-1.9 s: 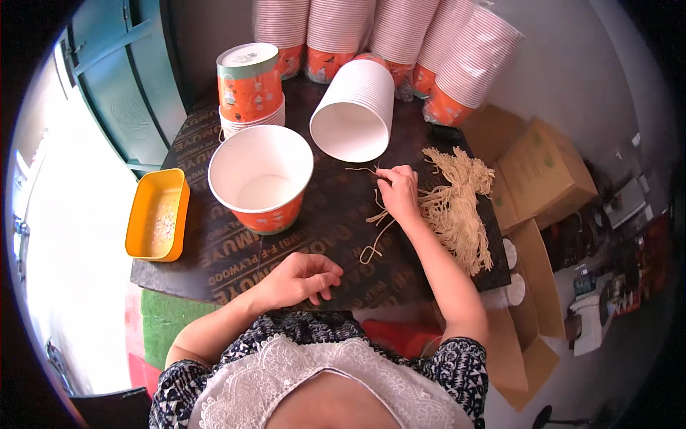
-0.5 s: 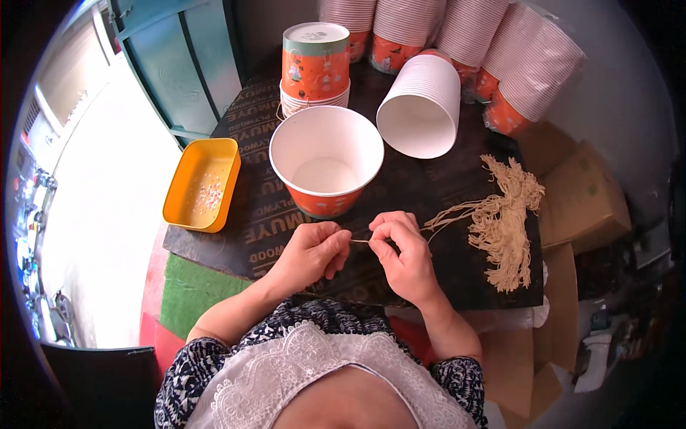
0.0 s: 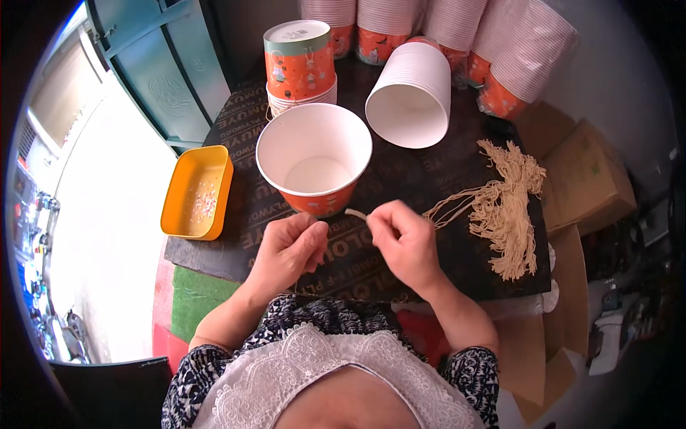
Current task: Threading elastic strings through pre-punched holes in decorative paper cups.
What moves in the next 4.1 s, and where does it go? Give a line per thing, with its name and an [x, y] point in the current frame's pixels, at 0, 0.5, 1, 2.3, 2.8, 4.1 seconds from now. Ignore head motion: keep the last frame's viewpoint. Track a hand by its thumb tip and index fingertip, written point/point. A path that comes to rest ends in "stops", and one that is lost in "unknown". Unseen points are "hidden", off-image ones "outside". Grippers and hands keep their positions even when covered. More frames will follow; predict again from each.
orange patterned paper cup: [314, 159] [314, 159] [314, 159] [300, 152] [313, 145] [315, 143]
beige elastic string: [367, 218] [372, 190] [368, 188] hidden hidden [415, 248]
left hand: [324, 224]/[319, 251] [311, 225]/[307, 251] [310, 216]/[310, 240] [336, 193]/[327, 197] [334, 183]/[331, 185] [346, 168]/[345, 177]
right hand: [372, 220]/[376, 222] [376, 195]/[383, 200] [372, 194]/[378, 199] [359, 188]/[356, 173] [355, 191]/[353, 188] [347, 198]/[350, 197]

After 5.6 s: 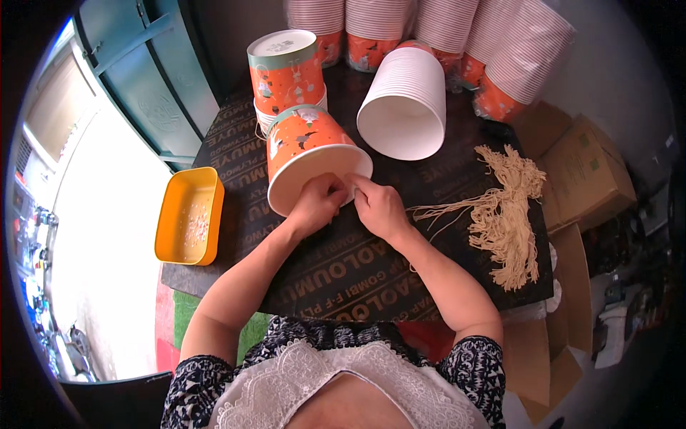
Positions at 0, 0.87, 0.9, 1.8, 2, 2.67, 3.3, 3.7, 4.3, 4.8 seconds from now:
beige elastic string: [411, 268] [410, 268] [410, 268] hidden hidden [342, 210] [314, 290] stops
right hand: [357, 190]/[352, 177] [353, 194]/[352, 186] [353, 194]/[353, 187] [355, 204]/[355, 197] [352, 205]/[355, 201] [352, 217]/[349, 213] [358, 197]/[362, 195] [353, 204]/[355, 194] stops

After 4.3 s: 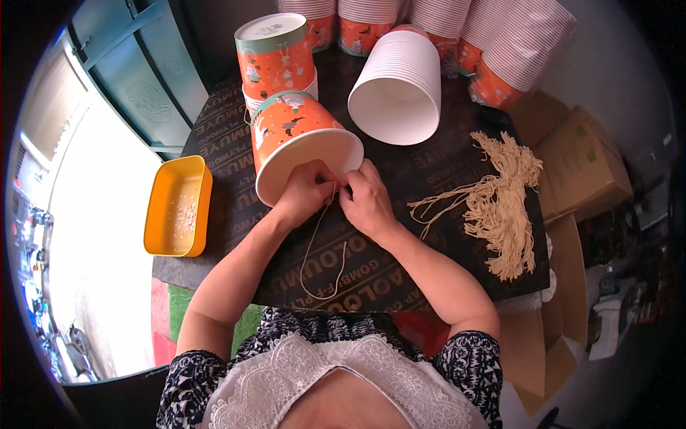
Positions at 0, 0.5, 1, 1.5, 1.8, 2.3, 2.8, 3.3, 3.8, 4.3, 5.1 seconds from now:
beige elastic string: [302, 279] [303, 279] [302, 279] [302, 279] [305, 280] [311, 280] [312, 278] [314, 275] [315, 276] [313, 271] [313, 268]
left hand: [336, 186]/[331, 187] [332, 186]/[333, 183] [330, 182]/[327, 178] [332, 183]/[328, 179] [328, 185]/[326, 183] [323, 180]/[324, 181] [318, 176]/[317, 175] [331, 181]/[331, 185] [331, 184]/[330, 189] [334, 193]/[334, 191] [328, 186]/[328, 191]

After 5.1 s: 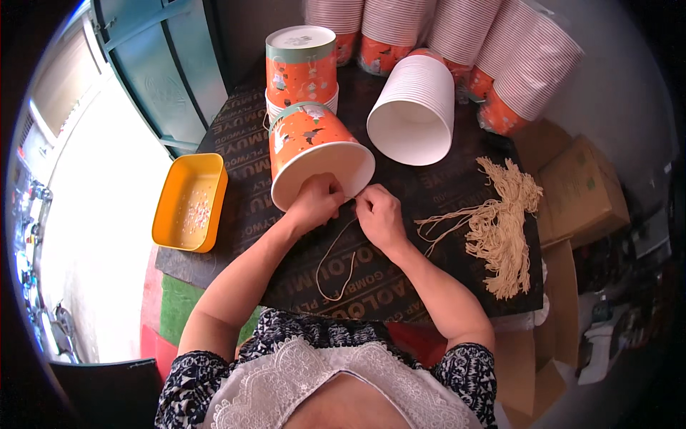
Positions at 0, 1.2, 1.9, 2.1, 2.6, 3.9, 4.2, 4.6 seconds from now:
beige elastic string: [318, 275] [329, 271] [340, 268] stops

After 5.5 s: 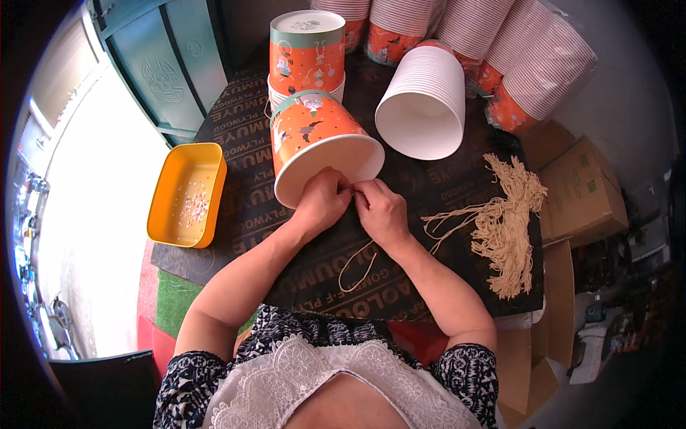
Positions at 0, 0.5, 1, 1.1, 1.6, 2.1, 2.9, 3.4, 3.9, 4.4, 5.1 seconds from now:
orange patterned paper cup: [324, 146] [322, 145] [323, 144] [324, 144] [319, 145] [318, 145] [320, 139] [321, 140] [324, 168] [297, 146] [250, 158]
beige elastic string: [344, 267] [344, 267] [343, 266] [344, 266] [344, 264] [343, 265] [343, 263] [350, 252] [381, 240] [351, 208] [308, 242]
left hand: [346, 192]/[346, 190] [345, 192]/[346, 190] [343, 191]/[345, 190] [344, 192]/[346, 190] [346, 190]/[344, 189] [343, 187]/[341, 191] [337, 183]/[335, 187] [344, 186]/[340, 190] [312, 210]/[280, 173] [260, 183]/[273, 191] [250, 221]/[275, 210]
right hand: [358, 192]/[359, 187] [359, 193]/[360, 188] [358, 190]/[358, 186] [357, 190]/[357, 186] [355, 191]/[356, 187] [359, 194]/[360, 191] [361, 195]/[363, 196] [364, 171]/[369, 180] [373, 162]/[377, 164] [367, 229]/[365, 216] [390, 244]/[389, 230]

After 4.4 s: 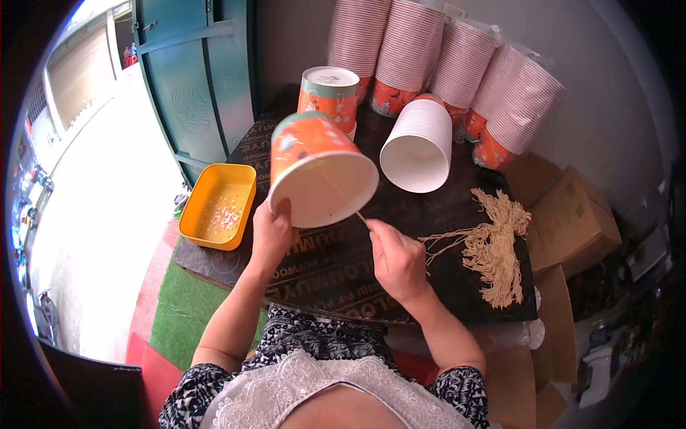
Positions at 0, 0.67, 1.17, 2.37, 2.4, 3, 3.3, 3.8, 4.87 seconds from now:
orange patterned paper cup: [320, 169] [288, 172] [285, 194] [294, 198] [294, 198] [299, 199] [302, 201] [306, 205] [307, 207]
beige elastic string: [361, 217] [323, 251] [324, 272] [315, 279] [315, 278] [317, 278] [320, 279] [320, 281] hidden
left hand: [287, 199]/[296, 208] [282, 219]/[301, 216] [279, 239]/[295, 235] [293, 240]/[309, 242] [294, 240]/[311, 243] [299, 240]/[317, 245] [301, 242]/[319, 246] [304, 247]/[321, 251] [304, 248]/[321, 250]
right hand: [373, 235]/[372, 222] [391, 253]/[390, 242] [421, 243]/[417, 237] [367, 259]/[369, 250] [368, 258]/[370, 247] [361, 256]/[361, 251] [357, 258]/[359, 257] [354, 258]/[363, 263] unknown

